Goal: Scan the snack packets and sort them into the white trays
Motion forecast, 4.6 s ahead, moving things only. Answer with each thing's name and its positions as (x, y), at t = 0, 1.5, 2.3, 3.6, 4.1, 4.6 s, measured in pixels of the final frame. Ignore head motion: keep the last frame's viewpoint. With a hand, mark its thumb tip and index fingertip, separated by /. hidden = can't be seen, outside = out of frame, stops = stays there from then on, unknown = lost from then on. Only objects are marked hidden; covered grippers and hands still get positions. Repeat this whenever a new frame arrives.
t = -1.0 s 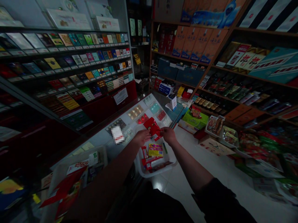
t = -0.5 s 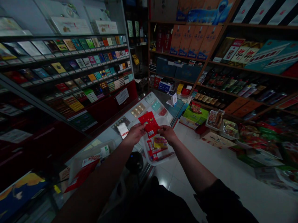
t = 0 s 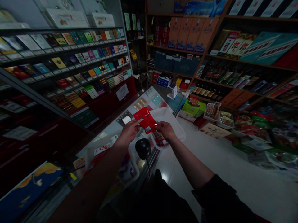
red snack pouch: (145, 120) (139, 125) (139, 125) (94, 163) (96, 157) (96, 157)
left hand: (141, 120)/(139, 121) (134, 123)/(130, 121) (133, 126)/(129, 124) (84, 156)/(80, 155) (95, 163)/(94, 158) (109, 159)/(109, 154)
right hand: (155, 127)/(155, 127) (151, 130)/(148, 128) (150, 130)/(148, 129) unknown

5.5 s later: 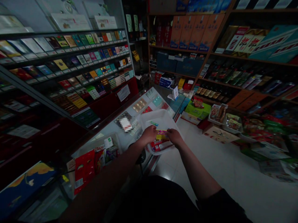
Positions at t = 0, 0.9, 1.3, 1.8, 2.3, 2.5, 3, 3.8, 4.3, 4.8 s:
yellow and pink snack packet: (161, 134) (162, 132) (159, 127) (147, 125) (130, 129) (126, 131) (123, 136) (110, 139) (99, 157) (108, 160)
right hand: (167, 133)/(166, 132) (167, 131)/(166, 132) (166, 128)/(164, 128) (158, 127)/(155, 124) (142, 131)/(139, 126) (139, 133)/(136, 128) (137, 137)/(133, 133) (126, 142)/(123, 133) (105, 176)/(102, 168) (109, 181)/(115, 180)

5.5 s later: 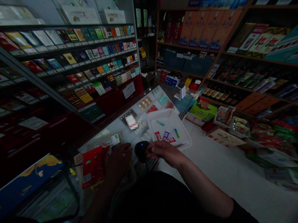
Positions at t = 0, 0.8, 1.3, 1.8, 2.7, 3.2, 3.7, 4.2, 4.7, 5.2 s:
long red snack stick: (169, 141) hidden hidden (168, 141) (155, 132) (141, 134) (135, 136) (135, 136) (135, 135) (126, 143)
left hand: (130, 148)/(131, 145) (165, 142)/(164, 142) (166, 143)/(164, 143) (165, 140)/(163, 141) (145, 133)/(147, 131) (127, 134)/(132, 130) (123, 132)/(126, 131) (123, 133)/(126, 133) (122, 133)/(125, 130) (113, 138)/(116, 138)
right hand: (150, 150)/(148, 151) (171, 136)/(172, 135) (170, 138)/(172, 137) (171, 139)/(173, 137) (164, 132)/(164, 130) (154, 134)/(152, 129) (148, 135)/(145, 132) (148, 135)/(145, 133) (149, 134)/(145, 132) (143, 144)/(140, 146)

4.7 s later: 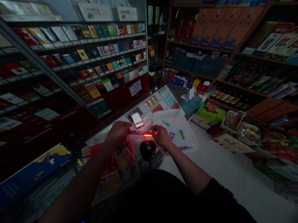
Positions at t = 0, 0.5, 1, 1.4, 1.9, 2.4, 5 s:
long red snack stick: (141, 133) (133, 140) (120, 159) (122, 164) hidden hidden hidden
long red snack stick: (166, 142) (166, 142) (166, 142) (166, 142) (166, 142) hidden (179, 135)
left hand: (129, 130)/(132, 127) (120, 134)/(123, 134) (114, 153)/(118, 149) (115, 160)/(120, 152) (144, 142)/(147, 140) unknown
right hand: (155, 133)/(151, 131) (149, 142)/(146, 144) (130, 174)/(127, 169) (128, 180)/(128, 177) (153, 151)/(151, 151) (172, 137)/(171, 138) (187, 132)/(185, 133)

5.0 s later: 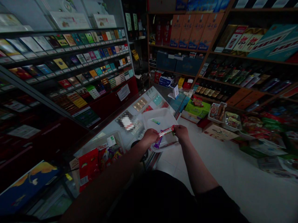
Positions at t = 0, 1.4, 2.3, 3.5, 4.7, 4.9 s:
long red snack stick: (166, 131) (147, 128) (140, 133) (141, 133) (102, 185) (98, 192)
left hand: (159, 137)/(159, 134) (136, 129)/(137, 130) (127, 136)/(129, 137) (128, 137)/(130, 138) (81, 197)/(87, 192) (78, 204)/(84, 199)
right hand: (174, 127)/(173, 129) (160, 126)/(159, 127) (150, 127)/(150, 130) (151, 127)/(151, 129) (117, 179)/(114, 179) (114, 186)/(111, 185)

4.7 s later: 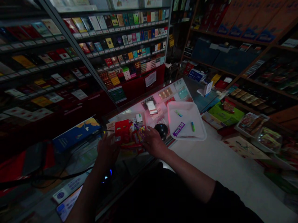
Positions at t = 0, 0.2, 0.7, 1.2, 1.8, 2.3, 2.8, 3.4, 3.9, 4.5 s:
long red snack stick: (130, 145) (127, 149) (130, 151) (130, 151) (130, 151) (130, 151) (130, 151) hidden hidden hidden
purple snack stick: (179, 129) (179, 129) (179, 129) (179, 129) (179, 129) (182, 124) (183, 123) (184, 116) (181, 115) (168, 115)
left hand: (118, 147)/(121, 146) (115, 150)/(118, 149) (123, 151)/(124, 139) (152, 148)/(155, 135) (183, 129)/(181, 130) (181, 128)/(179, 129) (181, 125)/(180, 127) (179, 116)/(178, 117) (171, 113)/(172, 114) (154, 112)/(160, 107)
right hand: (144, 144)/(142, 143) (140, 148)/(138, 147) (140, 153)/(138, 147) (170, 142)/(167, 136) (191, 128)/(186, 123) (185, 124)/(181, 122) (187, 123)/(184, 123) (190, 117)/(188, 118) (190, 115)/(187, 114) (179, 115)/(175, 110)

